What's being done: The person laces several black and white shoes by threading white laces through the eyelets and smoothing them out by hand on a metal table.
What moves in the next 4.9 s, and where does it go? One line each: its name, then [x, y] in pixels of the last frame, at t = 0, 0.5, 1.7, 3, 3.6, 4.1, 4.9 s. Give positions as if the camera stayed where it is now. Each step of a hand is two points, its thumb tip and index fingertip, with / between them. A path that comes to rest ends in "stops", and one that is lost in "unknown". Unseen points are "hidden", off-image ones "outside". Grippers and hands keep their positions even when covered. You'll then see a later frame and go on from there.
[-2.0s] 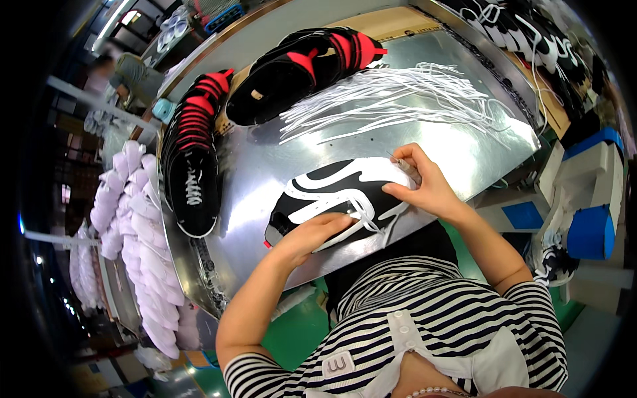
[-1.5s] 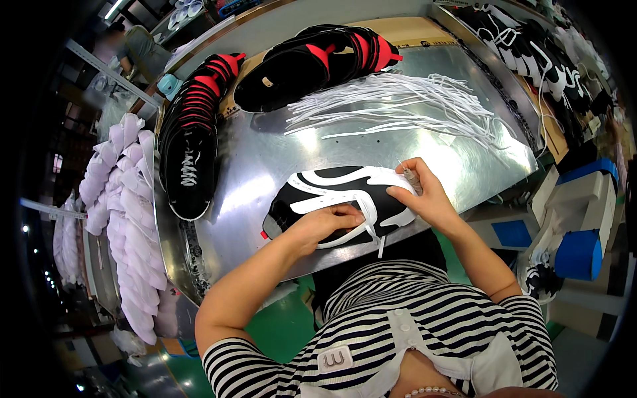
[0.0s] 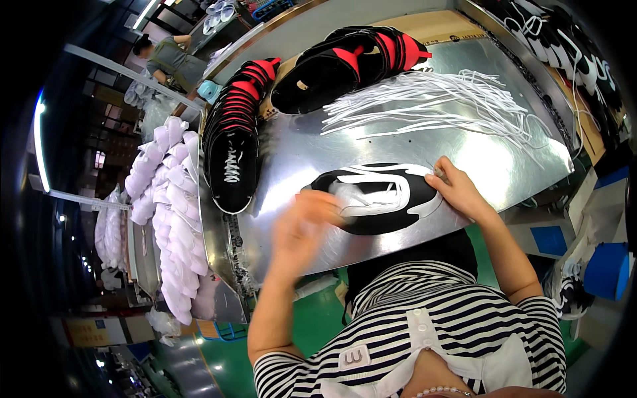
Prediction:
black and white shoe upper: [373, 197] [356, 193] [362, 209] [360, 219] [366, 213] stops
white shoelace: [368, 196] [387, 231] [403, 217] [400, 233] [401, 207] stops
small metal lacing hook tool: [440, 174] hidden [395, 202] hidden [383, 180] [387, 167] hidden
left hand: [314, 213]/[314, 211] [405, 184]/[398, 179] [373, 205]/[376, 209] [372, 223]/[376, 225] [374, 212]/[372, 207] [362, 243]/[360, 239] [375, 230]/[364, 223]
right hand: [427, 178]/[437, 177] [412, 180]/[414, 181] [381, 211]/[391, 190] [382, 214]/[386, 208] [381, 182]/[383, 176] [386, 172]/[386, 165] [396, 235]/[397, 227]

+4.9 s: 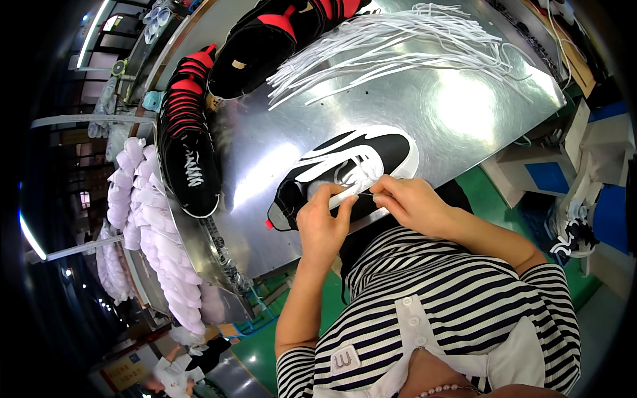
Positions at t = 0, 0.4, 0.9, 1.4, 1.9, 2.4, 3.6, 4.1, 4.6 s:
black and white shoe upper: [341, 177] [339, 176] [341, 187] [349, 185] [349, 191] [345, 188] [341, 177] [347, 169] [345, 159]
white shoelace: [362, 172] [354, 168] [355, 202] [367, 208] [376, 195] [370, 197] [365, 170] [377, 172] [379, 158]
small metal lacing hook tool: hidden hidden [362, 190] [373, 190] [372, 158] [381, 177] [391, 151] [397, 161] [403, 171]
left hand: [353, 198]/[339, 192] [360, 204]/[350, 200] [356, 218]/[354, 216] [366, 219]/[361, 216] [361, 200]/[331, 173] [353, 190]/[332, 178] [326, 187]/[308, 168] [360, 181]/[353, 168] [371, 182]/[365, 173]
right hand: [378, 200]/[378, 191] [367, 196]/[373, 188] [367, 195]/[363, 187] [367, 205]/[358, 194] [359, 176]/[355, 170] [374, 183]/[371, 167] [383, 162]/[386, 149] [404, 231]/[403, 226] [385, 185]/[391, 185]

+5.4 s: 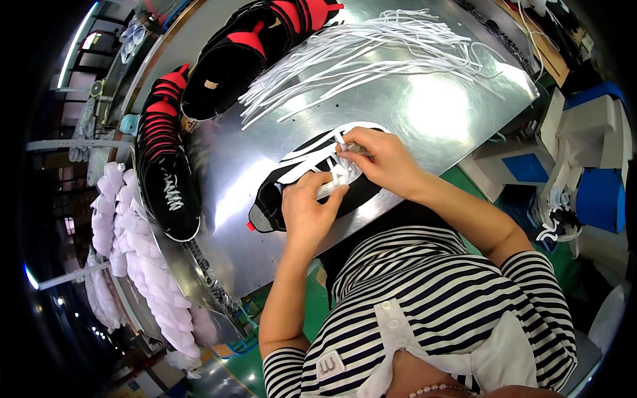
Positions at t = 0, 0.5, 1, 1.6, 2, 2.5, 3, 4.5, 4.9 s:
black and white shoe upper: [320, 176] [323, 173] [324, 183] [323, 191] [320, 185] [328, 189] [322, 190] [330, 190] [336, 180]
white shoelace: [339, 161] [341, 160] [340, 173] [339, 198] [341, 200] [350, 186] [345, 192] [348, 187] [341, 187]
small metal lacing hook tool: [353, 148] [371, 187] [360, 183] [347, 179] [338, 176] [381, 151] [343, 161] [367, 170] [377, 181]
left hand: [344, 190]/[332, 181] [343, 187]/[328, 184] [348, 198]/[337, 198] [336, 209]/[336, 205] [341, 209]/[340, 204] [342, 205]/[329, 187] [336, 180]/[312, 167] [333, 195]/[319, 171] [320, 177]/[316, 162]
right hand: [345, 154]/[344, 147] [367, 191]/[371, 183] [352, 192]/[358, 185] [352, 196]/[346, 186] [337, 182]/[328, 176] [362, 169]/[354, 156] [332, 170]/[330, 165] [361, 173]/[350, 160] [347, 220]/[341, 216]

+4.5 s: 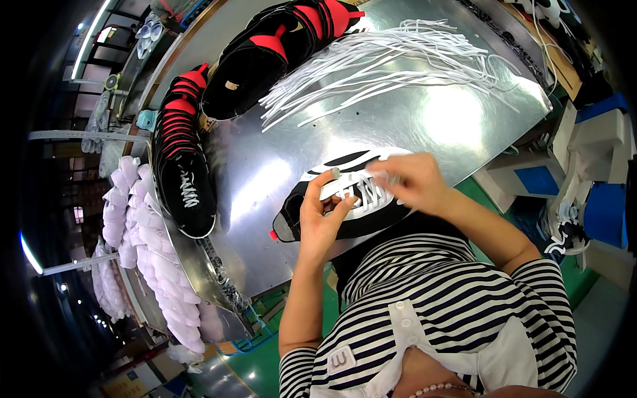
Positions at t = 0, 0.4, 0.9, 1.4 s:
black and white shoe upper: [348, 195] [355, 185] [352, 182] [347, 184]
white shoelace: [367, 193] [361, 192] [363, 183] [361, 173]
small metal lacing hook tool: [386, 177] [395, 188] [404, 200] [378, 187]
left hand: [351, 200]/[338, 176] [340, 181]/[336, 166] [349, 208]/[334, 189] [357, 210]/[345, 201]
right hand: [379, 179]/[370, 166] [364, 225]/[360, 221] [382, 211]/[379, 204] [360, 195]/[364, 191]

